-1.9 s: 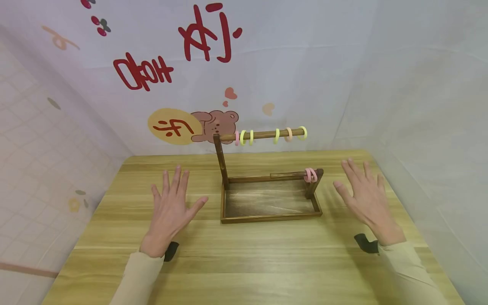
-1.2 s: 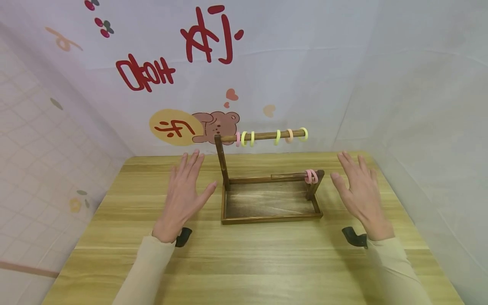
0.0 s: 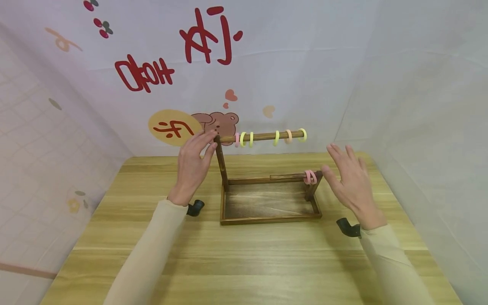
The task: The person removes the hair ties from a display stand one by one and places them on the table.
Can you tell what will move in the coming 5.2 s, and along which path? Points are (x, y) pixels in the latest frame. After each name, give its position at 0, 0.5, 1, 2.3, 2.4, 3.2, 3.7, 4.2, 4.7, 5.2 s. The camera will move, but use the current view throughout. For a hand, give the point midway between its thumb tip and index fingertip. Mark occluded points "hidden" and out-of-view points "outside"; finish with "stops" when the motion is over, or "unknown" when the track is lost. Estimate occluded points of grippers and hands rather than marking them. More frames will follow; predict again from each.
yellow hair tie: (304, 134) (304, 134) (304, 134) (304, 134) (304, 135) (313, 135) (320, 140) (322, 150) (319, 164) (315, 177)
right hand: (327, 156) (320, 146) (311, 139) (302, 136) (302, 136) (313, 135) (319, 140) (321, 149) (319, 163) (314, 178)

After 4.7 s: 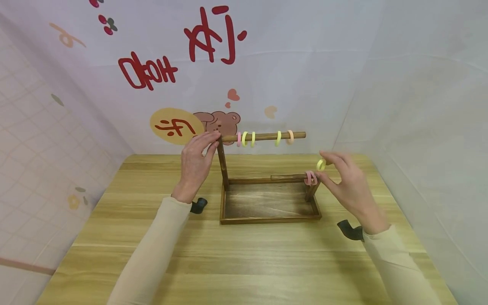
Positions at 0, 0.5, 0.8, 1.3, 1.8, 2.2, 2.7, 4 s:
yellow hair tie: (321, 165) (316, 177) (312, 184) (304, 193) (296, 200) (290, 207) (281, 217) (262, 236)
right hand: (321, 164) (316, 178) (309, 185) (302, 196) (295, 203) (289, 209) (278, 220) (260, 240)

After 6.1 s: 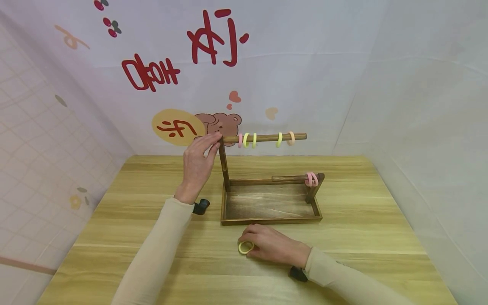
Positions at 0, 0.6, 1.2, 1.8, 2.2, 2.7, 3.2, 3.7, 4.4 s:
right hand: (243, 251) (244, 249) (247, 224) (271, 186) (283, 169) (293, 152) (295, 143) stops

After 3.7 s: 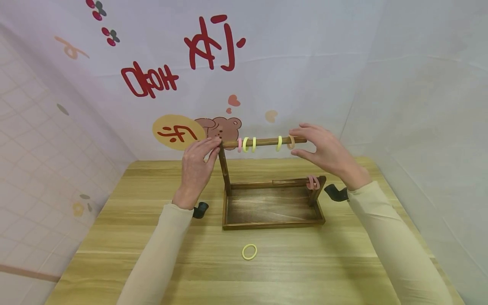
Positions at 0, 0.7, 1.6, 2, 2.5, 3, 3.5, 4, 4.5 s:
peach hair tie: (292, 142) (292, 143) (292, 142) (293, 141) (297, 141) (300, 140) (302, 139) (305, 139) (307, 139)

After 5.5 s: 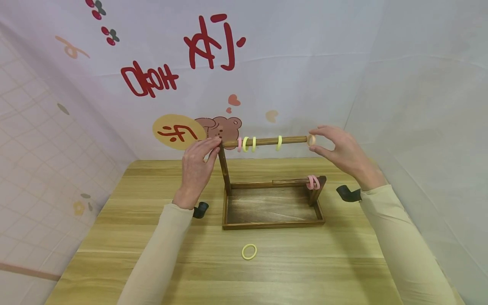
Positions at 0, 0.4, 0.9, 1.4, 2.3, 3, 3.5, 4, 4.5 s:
peach hair tie: (312, 140) (315, 143) (314, 151) (312, 161) (303, 179) (296, 194) (286, 207) (278, 217) (274, 226)
right hand: (313, 142) (315, 145) (314, 154) (310, 163) (302, 179) (294, 196) (285, 209) (277, 219) (271, 229)

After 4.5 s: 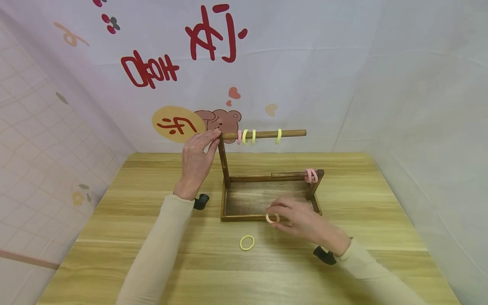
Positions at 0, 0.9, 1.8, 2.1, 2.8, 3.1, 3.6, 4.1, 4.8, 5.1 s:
peach hair tie: (272, 218) (266, 230) (264, 239) stops
right hand: (269, 222) (265, 232) (262, 242) (261, 244) (260, 243) (262, 231) (267, 210) (274, 189) (282, 158) (284, 150)

